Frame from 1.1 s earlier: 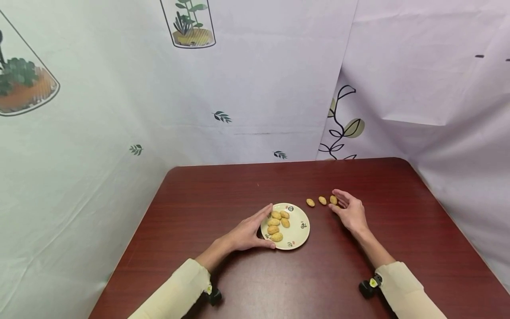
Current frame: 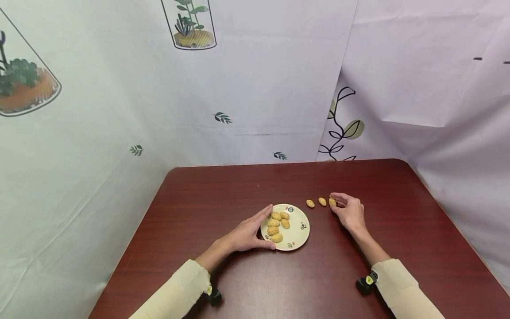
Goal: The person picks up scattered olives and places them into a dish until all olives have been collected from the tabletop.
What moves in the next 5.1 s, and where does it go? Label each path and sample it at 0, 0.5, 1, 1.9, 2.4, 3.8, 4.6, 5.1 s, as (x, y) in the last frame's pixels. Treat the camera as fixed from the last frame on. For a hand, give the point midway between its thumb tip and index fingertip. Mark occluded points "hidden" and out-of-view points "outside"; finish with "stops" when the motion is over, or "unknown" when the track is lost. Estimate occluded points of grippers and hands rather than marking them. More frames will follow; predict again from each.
yellow olive: (332, 203) (333, 202) (334, 201) (329, 198) (316, 203) (290, 220) (284, 230) (283, 234)
right hand: (330, 201) (331, 201) (332, 198) (327, 196) (315, 202) (289, 221) (283, 231) (284, 236)

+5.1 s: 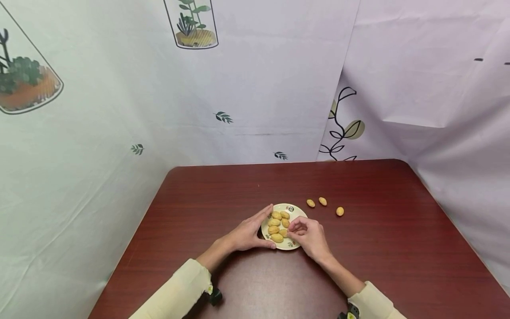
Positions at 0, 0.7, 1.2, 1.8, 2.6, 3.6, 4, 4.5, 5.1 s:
right hand: (285, 235) (285, 235) (286, 227) (298, 214) (326, 203) (339, 206) stops

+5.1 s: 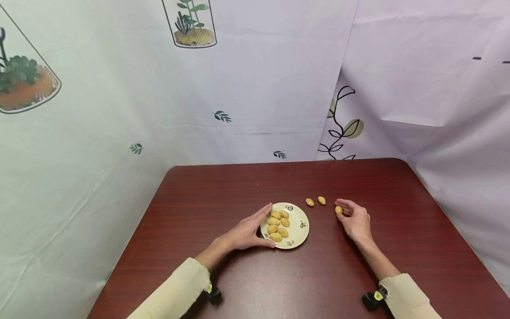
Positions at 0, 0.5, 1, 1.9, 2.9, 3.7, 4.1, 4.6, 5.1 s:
yellow olive: (339, 210) (341, 207) (337, 205) (327, 205) (305, 210) (294, 216) stops
right hand: (336, 207) (338, 206) (335, 202) (327, 202) (301, 210) (291, 218) (288, 220) (288, 218) (293, 211)

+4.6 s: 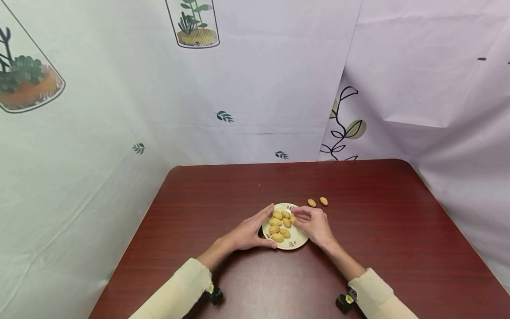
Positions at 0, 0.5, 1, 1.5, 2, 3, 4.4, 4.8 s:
right hand: (290, 219) (295, 212) (305, 206) (311, 203) (312, 202) (309, 203) stops

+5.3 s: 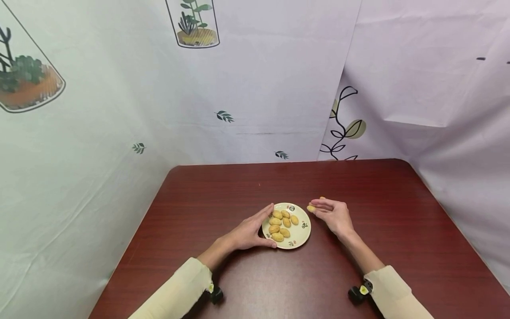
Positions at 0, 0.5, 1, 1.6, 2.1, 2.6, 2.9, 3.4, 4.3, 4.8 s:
yellow olive: (311, 208) (308, 212) (302, 218) (296, 224) (292, 227) stops
right hand: (310, 208) (306, 212) (300, 218) (293, 225) (289, 228) (288, 230) (288, 230) (292, 225) (302, 214) (312, 207)

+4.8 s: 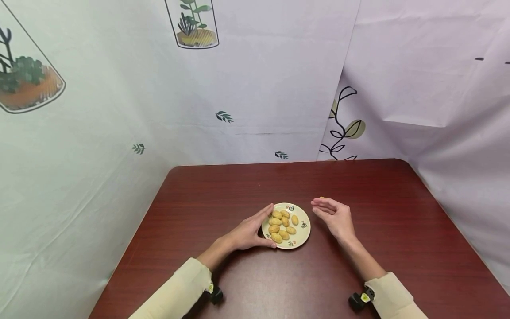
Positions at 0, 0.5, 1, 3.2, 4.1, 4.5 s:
right hand: (312, 207) (319, 203) (323, 198) (323, 198) (322, 201) (317, 205)

